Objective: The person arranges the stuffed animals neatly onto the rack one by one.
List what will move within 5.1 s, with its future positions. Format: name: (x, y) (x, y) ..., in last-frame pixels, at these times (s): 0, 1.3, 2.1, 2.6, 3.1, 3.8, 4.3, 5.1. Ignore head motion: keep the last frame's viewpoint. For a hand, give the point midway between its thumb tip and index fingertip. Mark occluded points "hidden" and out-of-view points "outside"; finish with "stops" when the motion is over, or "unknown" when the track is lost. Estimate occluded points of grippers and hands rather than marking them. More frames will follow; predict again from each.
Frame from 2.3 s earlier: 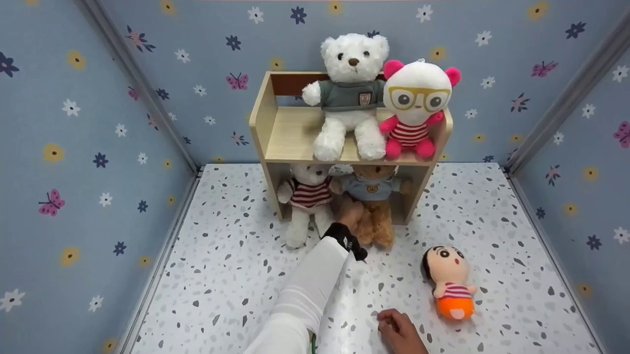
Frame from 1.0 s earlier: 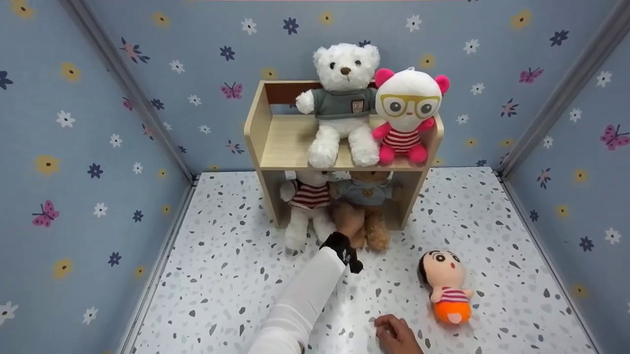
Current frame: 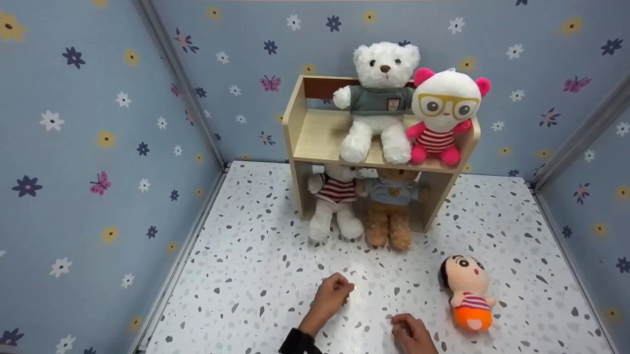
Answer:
Shin-chan plush doll with orange shorts: (468, 292) (468, 292) (468, 292) (461, 291) (456, 293) (427, 291) (412, 291) (407, 293)
left hand: (345, 281) (351, 313) (376, 309) (383, 313) (395, 307) stops
right hand: (384, 318) (455, 305) (485, 312) (474, 309) (461, 310) (429, 303) (413, 304) (407, 309)

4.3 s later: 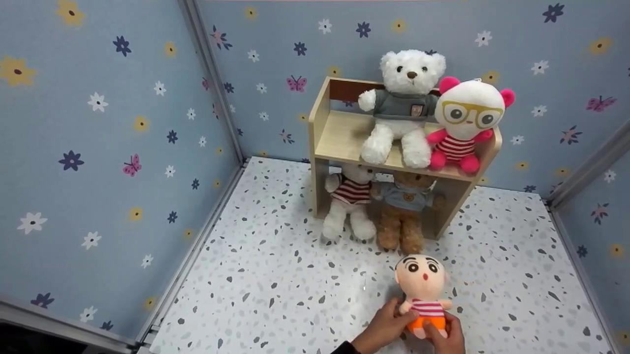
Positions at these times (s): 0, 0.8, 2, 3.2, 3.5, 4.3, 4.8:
Shin-chan plush doll with orange shorts: (423, 294) (418, 295) (408, 294) (395, 293) (389, 290) (364, 256) (359, 234)
left hand: (407, 304) (407, 305) (396, 304) (385, 302) (379, 298) (356, 264) (353, 245)
right hand: (422, 308) (415, 312) (404, 312) (396, 311) (395, 313) (397, 322) (400, 325)

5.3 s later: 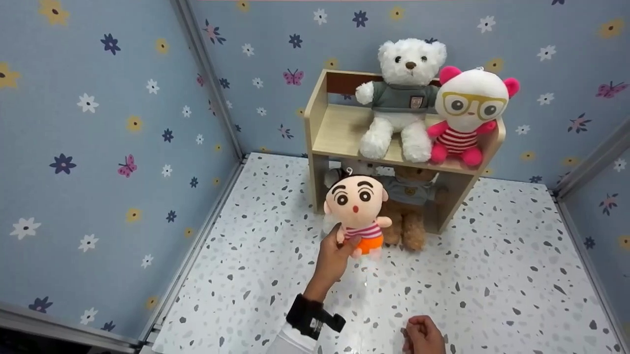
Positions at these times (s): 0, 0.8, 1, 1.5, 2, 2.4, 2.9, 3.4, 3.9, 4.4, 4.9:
Shin-chan plush doll with orange shorts: (358, 213) (351, 184) (348, 177) (344, 168) (344, 158) (342, 148) (332, 135) (327, 130) (331, 123) (336, 114) (338, 112)
left hand: (352, 227) (346, 196) (343, 187) (339, 179) (339, 171) (338, 163) (328, 147) (316, 141) (319, 134) (323, 129) (324, 128)

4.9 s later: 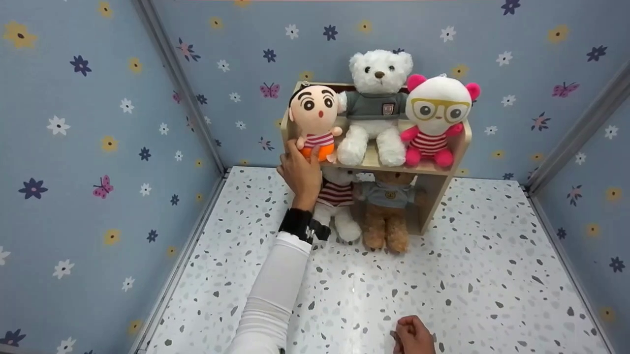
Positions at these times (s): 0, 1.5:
left hand: (301, 138) (327, 303)

